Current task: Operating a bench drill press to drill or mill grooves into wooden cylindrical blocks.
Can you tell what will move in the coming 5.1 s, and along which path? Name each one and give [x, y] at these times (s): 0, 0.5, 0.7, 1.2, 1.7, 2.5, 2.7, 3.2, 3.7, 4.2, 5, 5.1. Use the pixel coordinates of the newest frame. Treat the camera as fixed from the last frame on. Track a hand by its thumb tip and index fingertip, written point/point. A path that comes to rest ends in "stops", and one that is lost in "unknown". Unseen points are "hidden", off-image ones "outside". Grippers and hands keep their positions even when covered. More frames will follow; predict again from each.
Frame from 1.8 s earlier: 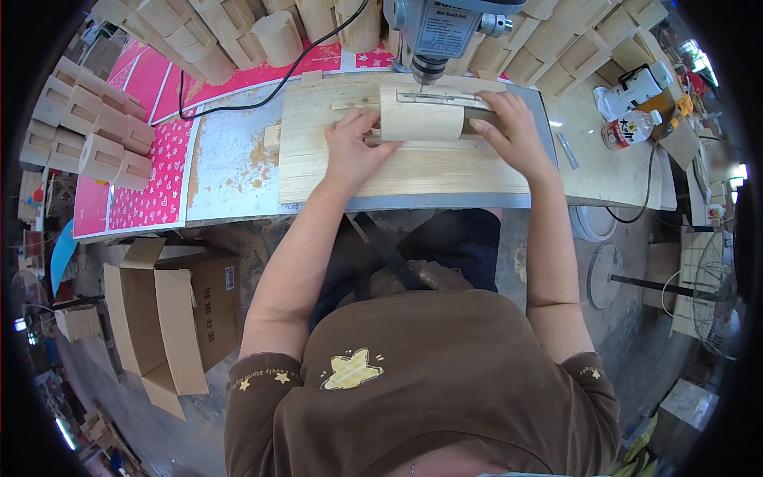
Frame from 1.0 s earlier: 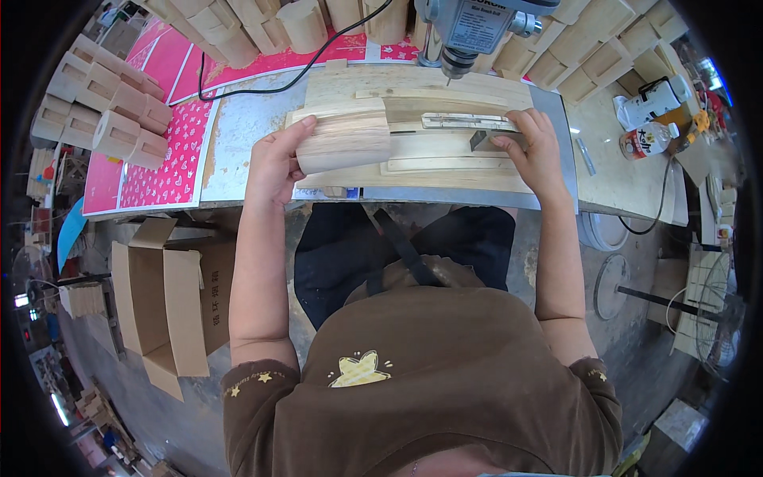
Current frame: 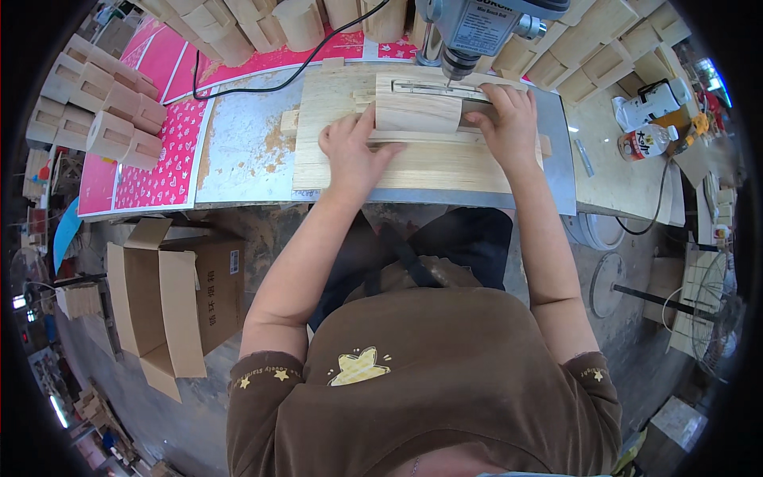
grooved wooden cylinder block: [418, 104] [415, 105] [417, 105] [416, 105] [418, 105] [447, 107] [446, 108] [448, 110] [449, 107] [367, 121] [361, 152] [369, 149]
wooden jig with metal guide arm: [466, 114] [465, 116] [467, 118] [466, 119] [467, 119] [492, 121] [493, 122] [492, 122] [494, 122] [470, 125] [458, 156] [459, 154]
metal drill press feed lever: hidden hidden hidden [554, 51] [534, 57] [566, 21] [549, 48] [533, 65] hidden hidden hidden hidden
left hand: [399, 150]/[379, 109] [393, 144]/[379, 109] [389, 144]/[375, 112] [389, 144]/[374, 112] [390, 144]/[374, 112] [416, 145]/[406, 109] [416, 144]/[407, 109] [418, 144]/[405, 110] [429, 140]/[413, 109] [352, 146]/[341, 134] [332, 129]/[328, 150] [343, 129]/[338, 151]
right hand: [475, 112]/[484, 87] [578, 31]/[584, 20] unknown

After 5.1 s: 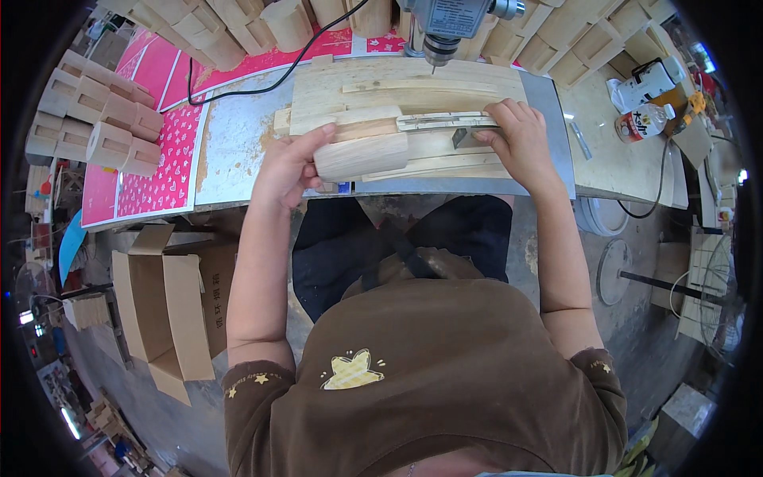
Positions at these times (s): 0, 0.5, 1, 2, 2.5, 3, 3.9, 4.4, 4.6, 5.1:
grooved wooden cylinder block: [359, 142] [430, 99] [407, 97] [406, 97] [403, 98] [439, 96] [433, 96] [434, 96] [424, 100] [286, 124]
wooden jig with metal guide arm: [451, 142] [477, 109] [457, 105] [456, 106] [453, 106] [485, 107] [480, 107] [481, 106] [473, 109] [443, 125]
metal drill press feed lever: hidden hidden hidden [520, 32] [536, 24] outside [532, 25] hidden hidden hidden
left hand: [331, 124]/[329, 145] [403, 133]/[382, 105] [384, 139]/[367, 104] [384, 138]/[368, 102] [380, 139]/[365, 103] [412, 136]/[398, 98] [407, 137]/[393, 101] [414, 130]/[397, 102] [399, 131]/[386, 104] [255, 126]/[264, 131]
right hand: [479, 133]/[487, 115] [481, 111]/[487, 85] [503, 58]/[511, 43] [524, 74]/[518, 53] [553, 22]/[547, 31] outside [556, 29]/[547, 25] [521, 29]/[520, 24] [494, 104]/[497, 87] [487, 117]/[491, 98]

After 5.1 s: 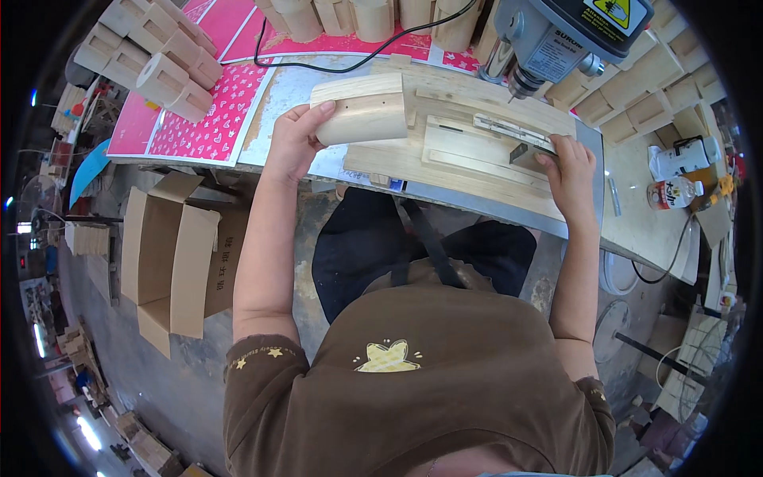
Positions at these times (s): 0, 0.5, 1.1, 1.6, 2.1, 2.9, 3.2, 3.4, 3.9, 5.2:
grooved wooden cylinder block: [359, 110] [232, 92] [141, 58] [132, 62] stops
grooved wooden cylinder block: [373, 17] [373, 17] [373, 17] [373, 17] [372, 13] [427, 146] [429, 141] [429, 139] [455, 145] [477, 117]
wooden jig with metal guide arm: [501, 153] [501, 159] [510, 164] [508, 165] [505, 160] [507, 163] [507, 167] [508, 167] [509, 166] [517, 137]
left hand: [328, 102]/[334, 110] [234, 89]/[206, 85] [142, 43]/[128, 53] [299, 7]/outside [391, 27]/[350, 22] [434, 130]/[426, 114] [439, 127]/[435, 110] [440, 127]/[442, 110] [477, 112]/[466, 115] [443, 150]/[441, 113]
right hand: [541, 155]/[549, 140] [542, 168]/[555, 148] [547, 174]/[562, 158] [543, 179]/[558, 158] [538, 175]/[554, 155] [538, 161]/[549, 144] [539, 165]/[549, 147] [540, 165]/[550, 148] [536, 165]/[547, 147] [558, 107]/[574, 91]

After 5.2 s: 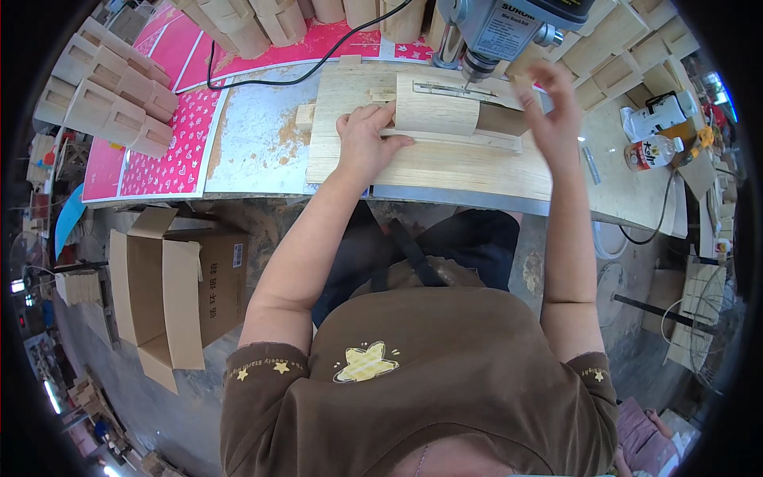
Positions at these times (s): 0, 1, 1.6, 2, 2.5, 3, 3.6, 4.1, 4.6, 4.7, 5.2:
grooved wooden cylinder block: [438, 105] [433, 108] [444, 107] [466, 108] [467, 108] [464, 107] [457, 112] [358, 119] [445, 135] [449, 134] [433, 104]
wooden jig with metal guide arm: [482, 119] [480, 121] [490, 120] [510, 123] [511, 122] [507, 122] [503, 126] [468, 144] [489, 150] [493, 148] [479, 117]
metal drill press feed lever: hidden [560, 70] [579, 42] [592, 24] [553, 71] [586, 14] hidden hidden hidden hidden hidden
left hand: [407, 144]/[400, 107] [405, 146]/[397, 108] [416, 145]/[410, 108] [435, 145]/[430, 106] [436, 142]/[426, 111] [435, 144]/[429, 106] [428, 143]/[417, 114] [324, 101]/[328, 119] [413, 113]/[405, 133] [419, 114]/[410, 128] [417, 145]/[391, 101]
right hand: [519, 83]/[534, 63] [557, 100]/[553, 100] outside outside/[602, 1] [532, 107]/[532, 102] outside [513, 124]/[521, 105] [502, 140]/[509, 120] [499, 145]/[508, 124] [501, 146]/[510, 125] [488, 114]/[497, 92]

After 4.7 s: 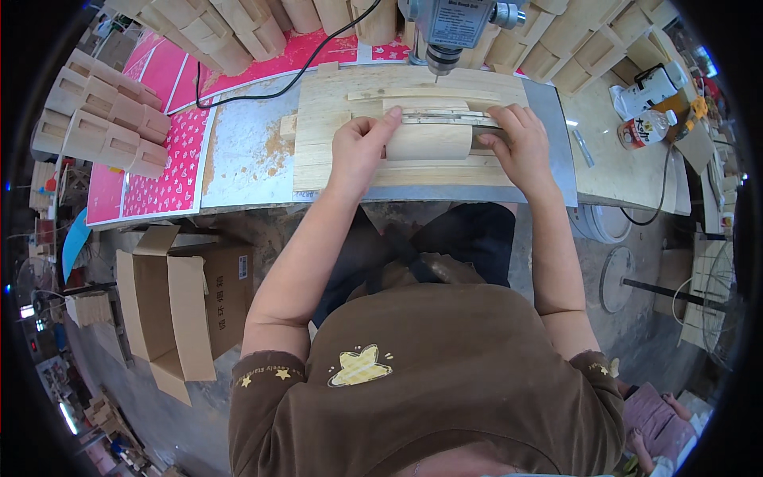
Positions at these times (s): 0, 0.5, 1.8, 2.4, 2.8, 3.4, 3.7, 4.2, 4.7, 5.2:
grooved wooden cylinder block: [427, 130] [411, 103] [411, 106] [418, 104] [444, 103] [445, 106] [446, 105] [442, 104] [411, 116] [312, 150]
wooden jig with metal guide arm: [475, 140] [459, 110] [460, 114] [468, 113] [491, 114] [491, 115] [492, 116] [489, 114] [468, 121] [464, 142]
metal drill press feed lever: hidden hidden [527, 49] [550, 8] [540, 27] [524, 56] [527, 56] hidden hidden hidden
left hand: [396, 114]/[390, 129] [400, 145]/[370, 104] [392, 145]/[374, 104] [393, 144]/[378, 105] [417, 141]/[404, 101] [418, 140]/[402, 104] [419, 141]/[403, 106] [424, 140]/[409, 109] [391, 145]/[379, 124] [291, 162]/[280, 151]
right hand: [483, 137]/[490, 114] [468, 106]/[474, 83] [528, 87]/[522, 83] outside outside [510, 92]/[508, 90] [518, 91]/[517, 90] outside [496, 114]/[498, 97] [500, 134]/[504, 116]

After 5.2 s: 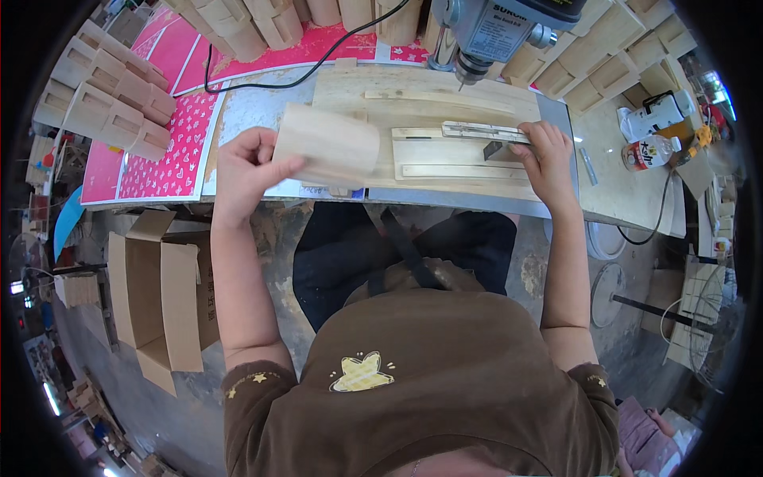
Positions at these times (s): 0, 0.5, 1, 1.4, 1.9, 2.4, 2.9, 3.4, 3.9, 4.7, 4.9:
grooved wooden cylinder block: [327, 147] [379, 148] [378, 152] [442, 142] [452, 110] [431, 109] [430, 108] [428, 110] [423, 110] [456, 112] [459, 112]
wooden jig with metal guide arm: [476, 151] [470, 164] [469, 161] [487, 154] [497, 122] [478, 124] [477, 123] [475, 124] [471, 122] [502, 128] [505, 127]
metal drill press feed lever: hidden hidden hidden hidden hidden hidden [586, 24] [553, 71] [567, 55] [558, 58] [548, 73]
left hand: [305, 157]/[293, 145] [356, 125]/[346, 151] [356, 128]/[347, 153] [425, 142]/[406, 147] [419, 164]/[409, 115] [403, 150]/[392, 110] [402, 147]/[390, 111] [400, 148]/[390, 114] [396, 149]/[385, 114] [427, 148]/[416, 114] [429, 147]/[418, 112]
right hand: [512, 146]/[518, 129] [498, 157]/[509, 136] [498, 156]/[507, 135] [493, 149]/[501, 127] [505, 129]/[507, 91] [548, 79]/[564, 54] outside [545, 108]/[543, 102] [591, 55]/[579, 55] [576, 83]/[569, 80] [537, 109]/[532, 102]

